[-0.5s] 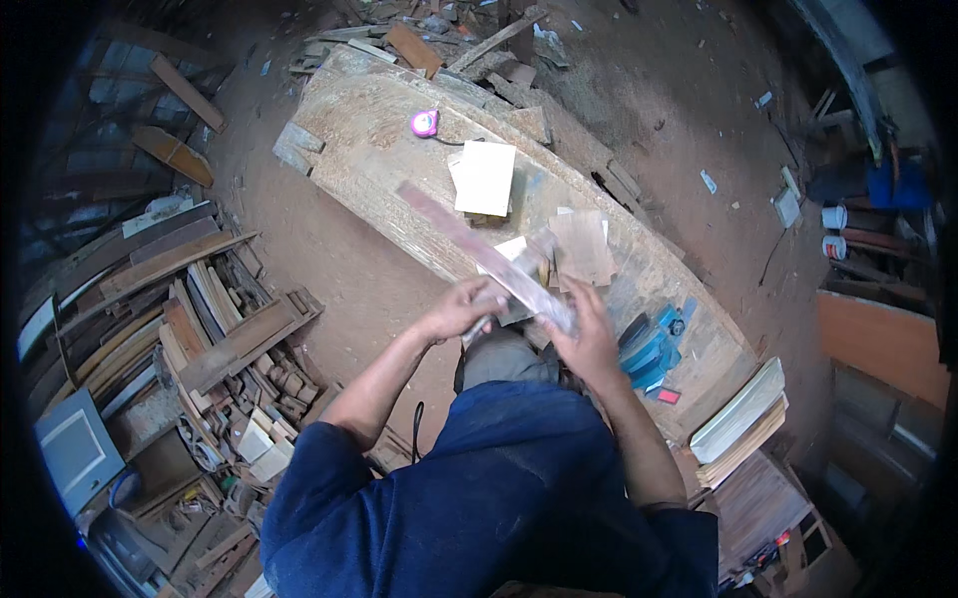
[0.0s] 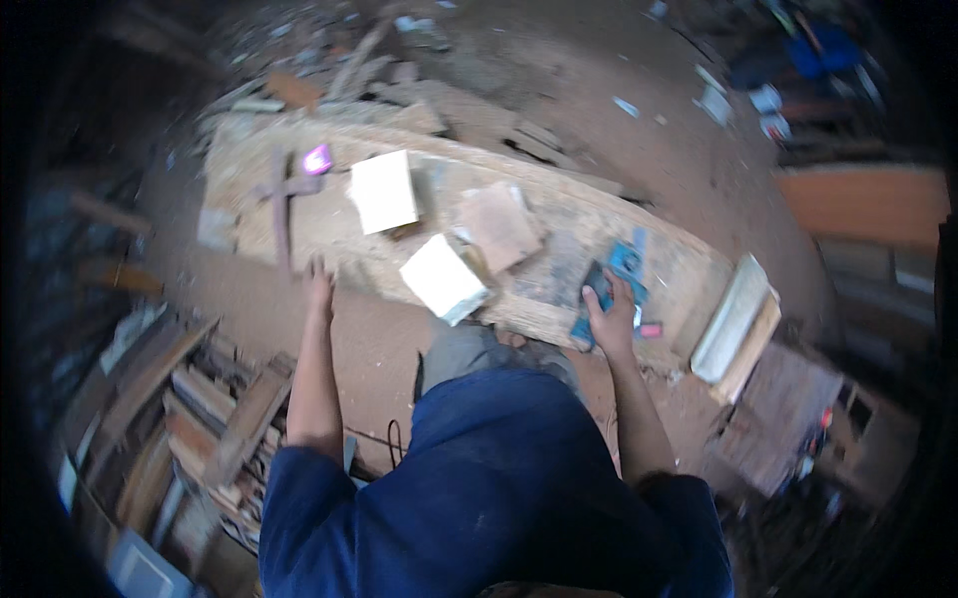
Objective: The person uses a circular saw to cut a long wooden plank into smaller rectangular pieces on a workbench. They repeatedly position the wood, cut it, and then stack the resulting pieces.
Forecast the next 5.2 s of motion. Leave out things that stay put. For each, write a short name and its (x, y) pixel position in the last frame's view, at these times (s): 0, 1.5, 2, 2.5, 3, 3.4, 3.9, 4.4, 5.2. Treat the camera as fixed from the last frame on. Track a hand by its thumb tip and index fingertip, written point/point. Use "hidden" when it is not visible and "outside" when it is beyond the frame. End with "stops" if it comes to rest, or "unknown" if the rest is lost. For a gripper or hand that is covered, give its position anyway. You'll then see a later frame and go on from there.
blue electric planer: (609, 295) (562, 548) outside outside outside (362, 592) (377, 517) (369, 522) (369, 522)
try square with red handle: (644, 318) (654, 318) (631, 394) (551, 499) (710, 434) (612, 590) outside outside (421, 581)
white power strip: hidden (676, 383) (676, 383) (676, 383) (676, 383) (676, 383) (676, 383) outside (497, 567)
left hand: (324, 259)/(319, 261) (630, 340)/(641, 317) (610, 414)/(610, 391) (567, 505)/(555, 506) (735, 430)/(728, 429) (611, 569)/(613, 566) outside (458, 596)/(454, 584) (459, 565)/(460, 559)
right hand: (590, 293)/(613, 275) (584, 562)/(581, 557) outside outside outside outside/(348, 595) (371, 515)/(367, 514) (432, 587)/(438, 585) (417, 571)/(417, 568)

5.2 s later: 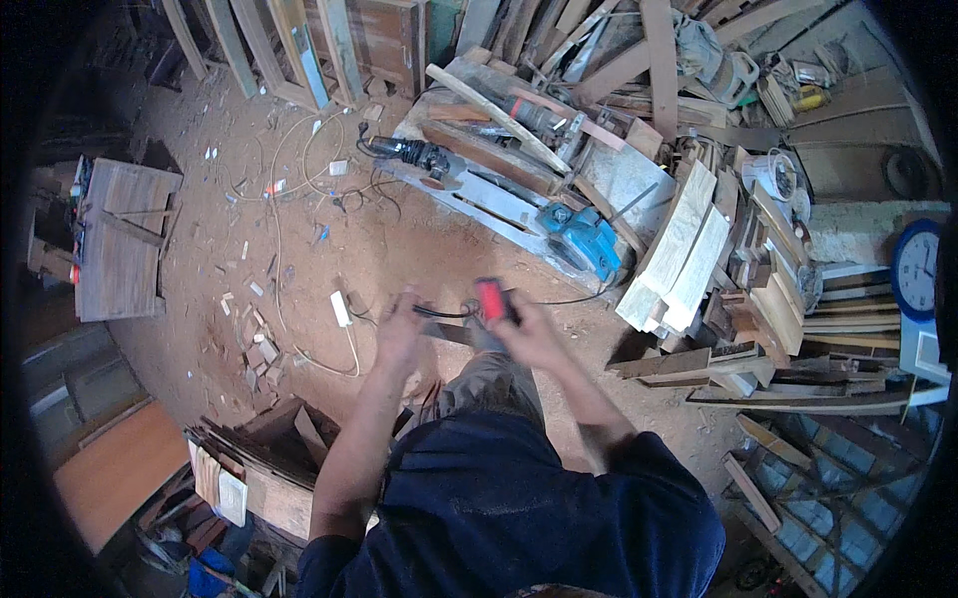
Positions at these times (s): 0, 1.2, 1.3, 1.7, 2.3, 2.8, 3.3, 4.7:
try square with red handle: (485, 314) (595, 205) stops
white power strip: (340, 308) (349, 309) (339, 319) (286, 352) (366, 415) (276, 400) (234, 417) (283, 330)
left hand: (412, 293)/(414, 290) (390, 376)/(422, 375) (345, 372)/(375, 365) (411, 432)/(425, 421) (352, 425)/(341, 415) (300, 405)/(260, 388) (214, 423)/(237, 400) (280, 307)/(272, 308)
right hand: (491, 323)/(495, 305) (366, 342)/(361, 349) (361, 415)/(353, 415) (382, 358)/(380, 372) (267, 481)/(263, 476) (237, 559)/(227, 530) (243, 474)/(238, 435) (423, 160)/(433, 150)

